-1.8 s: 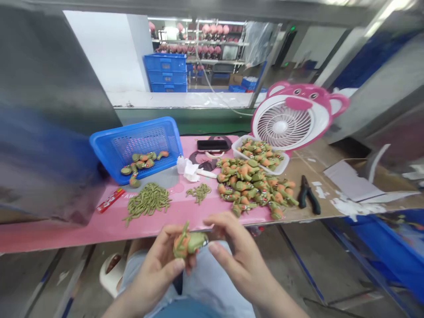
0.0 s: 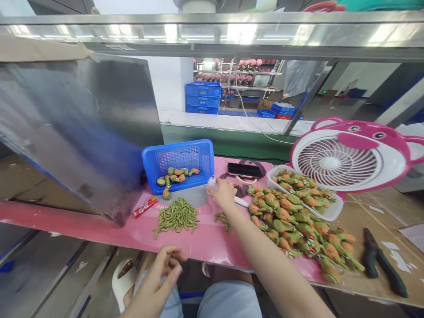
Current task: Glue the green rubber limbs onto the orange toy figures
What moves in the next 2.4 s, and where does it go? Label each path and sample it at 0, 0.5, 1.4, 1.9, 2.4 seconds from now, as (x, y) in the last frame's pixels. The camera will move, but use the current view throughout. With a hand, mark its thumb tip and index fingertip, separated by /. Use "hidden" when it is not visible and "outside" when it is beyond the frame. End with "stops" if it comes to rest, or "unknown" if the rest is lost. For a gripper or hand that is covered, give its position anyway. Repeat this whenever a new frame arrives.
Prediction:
blue plastic basket: (179, 164) (181, 164) (183, 162) (181, 150) (188, 150)
clear plastic glue bottle: (211, 185) (216, 190) (221, 191) (224, 188) (240, 190)
bunch of limbless toy figures: (176, 177) (178, 175) (180, 187) (182, 192) (182, 192)
left hand: (177, 259)/(179, 250) (156, 165)/(153, 163) (154, 166)/(154, 166) (156, 154)/(155, 154) (166, 146)/(162, 144)
right hand: (209, 188)/(213, 180) (214, 191)/(217, 185) (217, 196)/(220, 187) (218, 192)/(221, 186) (234, 190)/(235, 186)

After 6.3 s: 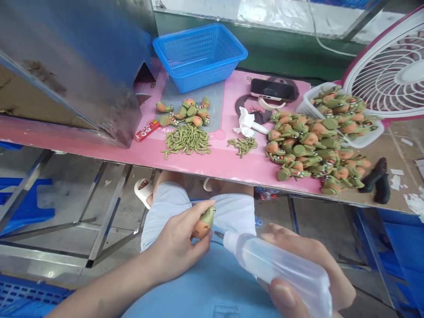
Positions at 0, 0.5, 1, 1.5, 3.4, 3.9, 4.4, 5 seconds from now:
clear plastic glue bottle: hidden hidden (268, 260) (264, 193) (267, 155) stops
orange and green toy figure: (204, 223) (204, 222) (205, 222) (181, 200) hidden hidden (210, 224) (223, 236)
green rubber limb: hidden hidden hidden hidden hidden hidden (275, 207) (236, 254)
left hand: (203, 229)/(215, 203) (203, 230)/(214, 203) (202, 228)/(215, 202) (187, 202)/(191, 184) unknown

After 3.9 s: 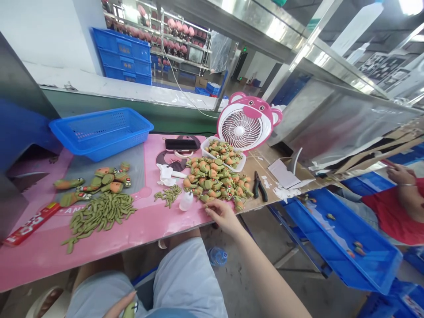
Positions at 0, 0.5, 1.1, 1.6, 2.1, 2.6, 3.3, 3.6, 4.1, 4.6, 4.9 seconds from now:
green rubber limb: hidden (196, 262) outside outside outside outside outside outside outside outside outside
right hand: (206, 209)/(202, 209) (189, 264)/(194, 263) outside outside outside outside outside outside outside outside outside

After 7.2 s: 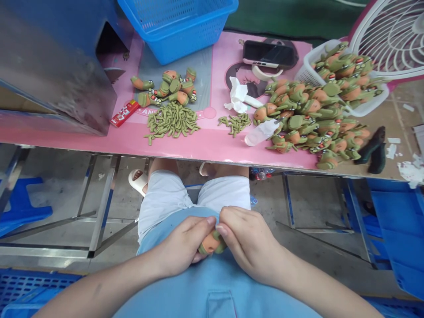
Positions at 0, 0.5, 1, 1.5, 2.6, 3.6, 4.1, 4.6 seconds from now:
clear plastic glue bottle: (261, 133) (261, 133) (256, 133) (273, 138) (280, 283) (272, 282) (273, 279) hidden
orange and green toy figure: (211, 242) (211, 243) (205, 205) (193, 202) (196, 213) stops
green rubber limb: hidden hidden (218, 219) (196, 188) (204, 202) stops
left hand: (220, 216)/(209, 250) (217, 215)/(208, 246) (206, 212)/(210, 204) (186, 178)/(201, 189) (197, 195)/(202, 208) stops
right hand: (219, 222)/(229, 242) (219, 227)/(227, 243) (253, 135)/(274, 125) (262, 137)/(271, 135) (274, 300)/(260, 234) (269, 293)/(256, 237) (278, 294)/(261, 239) unknown

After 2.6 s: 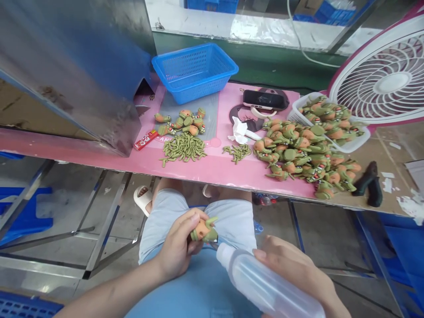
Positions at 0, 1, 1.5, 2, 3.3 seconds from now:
clear plastic glue bottle: (270, 286) (263, 284) (263, 280) hidden (263, 179)
orange and green toy figure: (204, 231) (204, 232) (204, 230) (205, 230) (180, 203)
green rubber limb: (211, 221) (212, 222) (211, 221) (212, 222) (184, 192)
left hand: (206, 214)/(209, 226) (205, 214)/(208, 227) (206, 214)/(209, 227) (208, 214)/(209, 227) (178, 189)/(186, 198)

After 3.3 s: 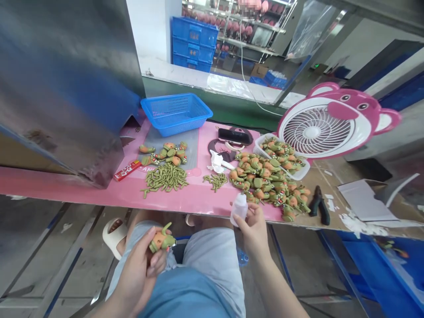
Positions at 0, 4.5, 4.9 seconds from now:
clear plastic glue bottle: (239, 208) (200, 159) (200, 159)
orange and green toy figure: (162, 240) (159, 244) (176, 249)
left hand: (160, 225)/(169, 234) (156, 218)/(170, 239) (179, 224)/(182, 238)

